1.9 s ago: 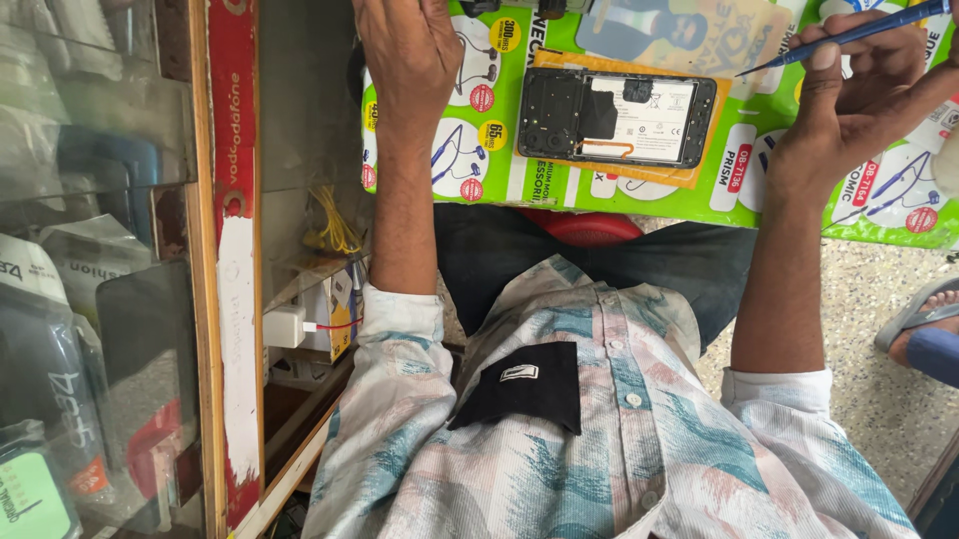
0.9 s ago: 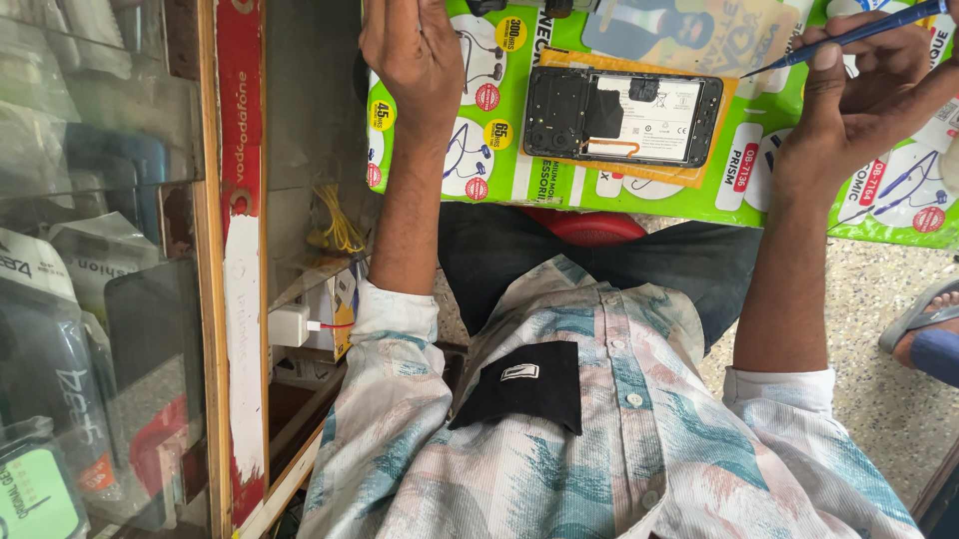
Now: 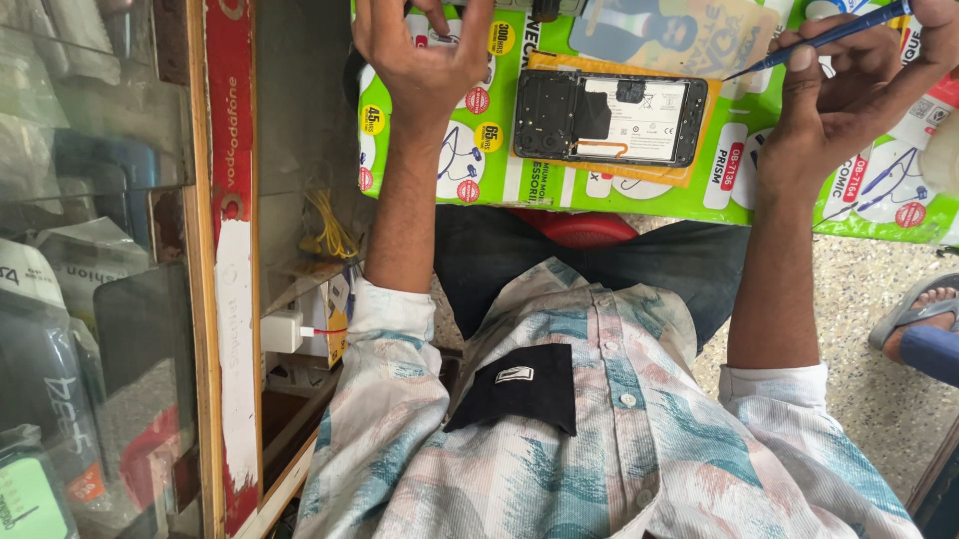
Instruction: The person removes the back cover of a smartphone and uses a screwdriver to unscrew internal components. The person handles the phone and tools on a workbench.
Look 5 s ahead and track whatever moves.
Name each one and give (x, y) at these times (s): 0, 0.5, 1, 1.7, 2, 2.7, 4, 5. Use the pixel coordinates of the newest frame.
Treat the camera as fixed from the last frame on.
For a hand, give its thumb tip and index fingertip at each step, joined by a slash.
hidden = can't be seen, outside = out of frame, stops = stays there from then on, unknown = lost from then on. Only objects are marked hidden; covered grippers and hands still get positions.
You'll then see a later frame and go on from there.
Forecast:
blue precision screwdriver: (824, 39) (821, 40) (805, 49) (784, 69) (764, 90) hidden (758, 92) (760, 86)
left hand: outside/(444, 1) outside/(433, 5) outside outside (409, 8)/(403, 33) (622, 138)/(626, 103) (663, 184)/(674, 92) (688, 181)/(676, 90)
right hand: (794, 44)/outside (792, 45)/outside (791, 36)/(948, 0) (749, 76)/(857, 40) (714, 96)/(808, 84) unknown

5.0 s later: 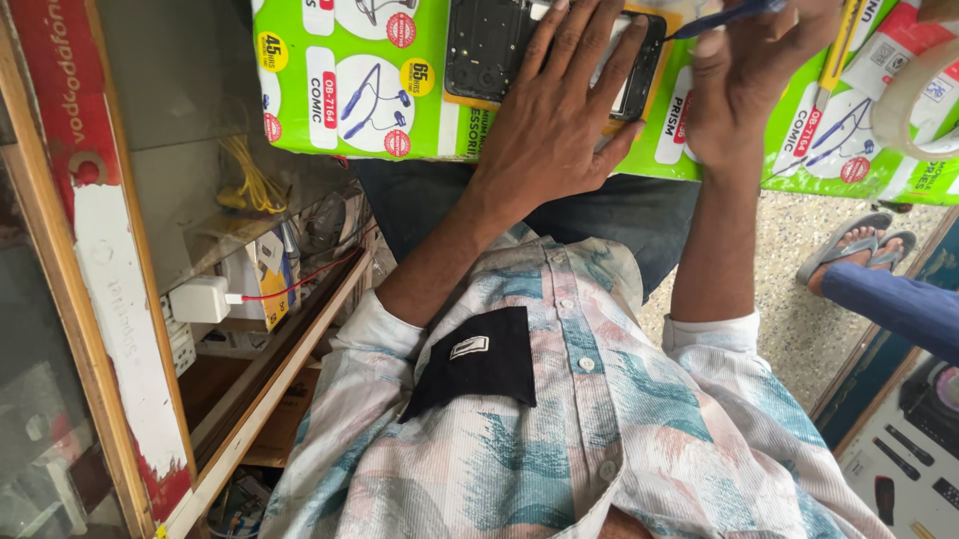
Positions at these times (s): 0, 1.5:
blue precision screwdriver: (722, 18) outside
left hand: (642, 127)/(633, 19) (639, 48)/(642, 30)
right hand: (713, 20)/outside outside

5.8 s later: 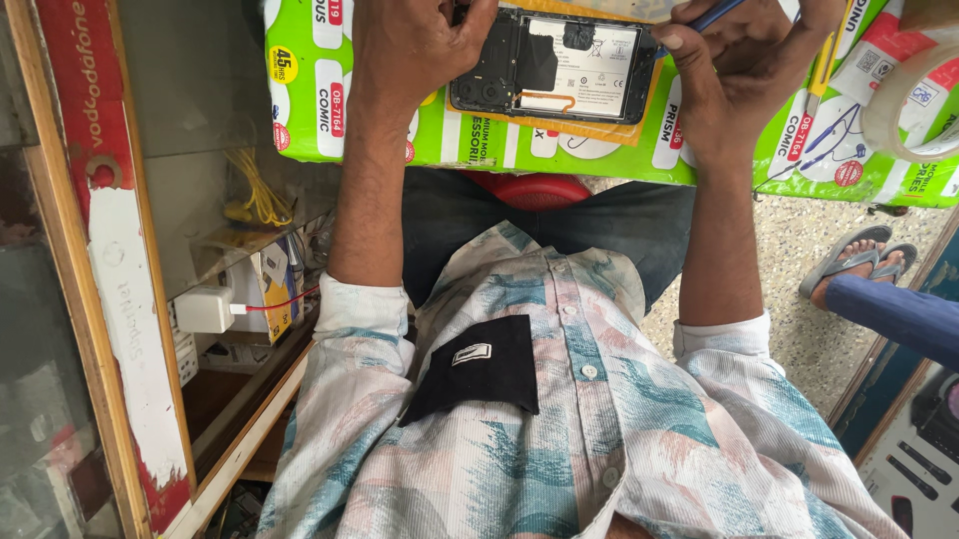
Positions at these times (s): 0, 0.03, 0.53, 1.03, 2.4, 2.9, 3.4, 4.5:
blue precision screwdriver: (707, 18) (707, 18) (712, 22) (708, 32) (696, 56) (709, 39) (710, 59) (686, 53)
left hand: outside/(461, 7) outside/(461, 7) outside/(454, 13) outside/(454, 13) outside/(452, 20) outside/(458, 7) outside/(456, 12) (589, 62)/(572, 54)
right hand: (667, 27)/outside (667, 28)/outside (668, 29)/outside (665, 43)/(750, 6) (643, 69)/(731, 42) (667, 56)/(750, 20) (659, 70)/(761, 44) (666, 62)/(745, 27)

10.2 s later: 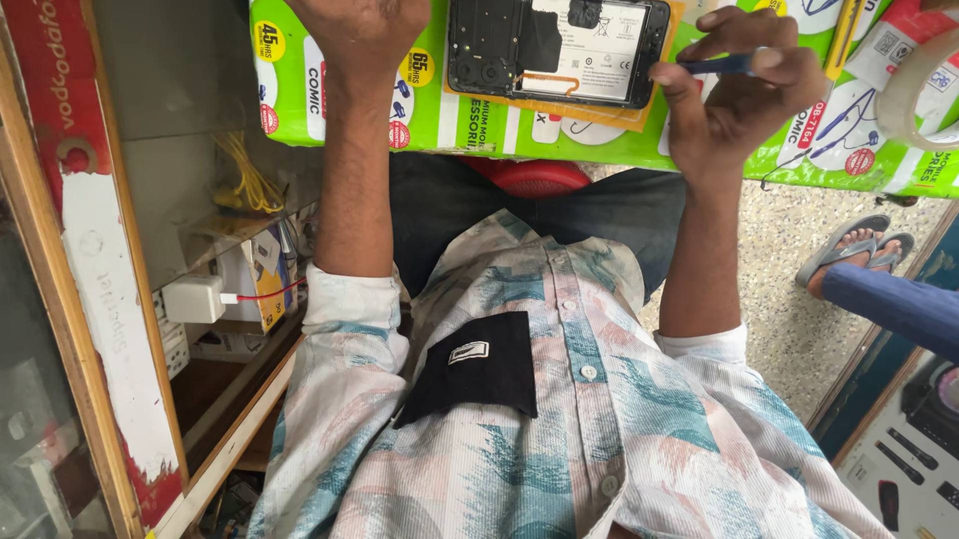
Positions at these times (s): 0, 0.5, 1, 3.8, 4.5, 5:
blue precision screwdriver: (716, 66) (695, 58) (708, 52) (709, 94) (712, 97) (701, 91)
right hand: (662, 75)/(758, 53) (675, 72)/(760, 36) (689, 62)/(767, 36) (681, 102)/(754, 94) (680, 104)/(756, 92) (673, 113)/(754, 90)

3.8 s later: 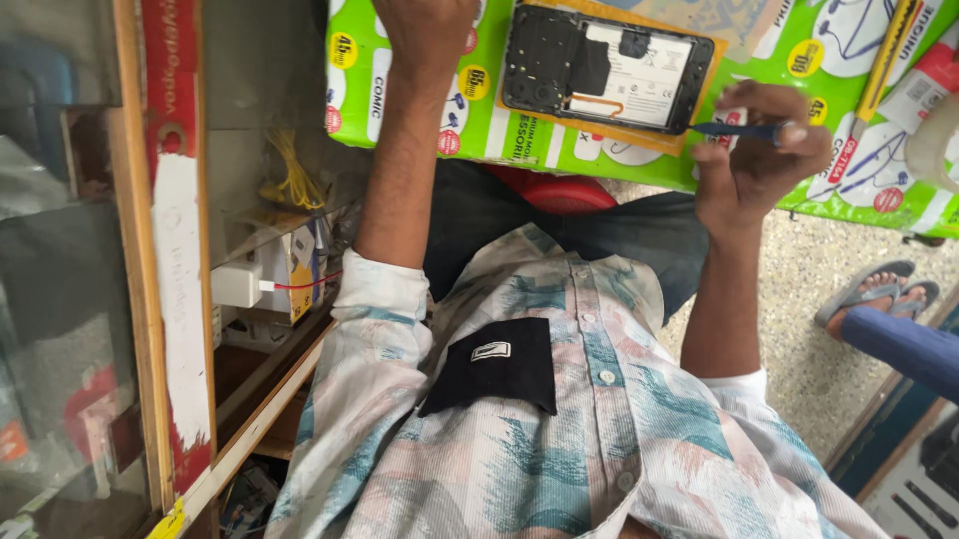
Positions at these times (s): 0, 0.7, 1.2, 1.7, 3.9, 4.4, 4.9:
blue precision screwdriver: (742, 130) (745, 133) (734, 127) (731, 116) (801, 88) (838, 73) hidden
right hand: (714, 136)/(785, 133) (713, 137)/(788, 132) (706, 145)/(786, 130) (710, 126)/(791, 114) (780, 87)/(895, 61) (795, 67)/(936, 59) unknown

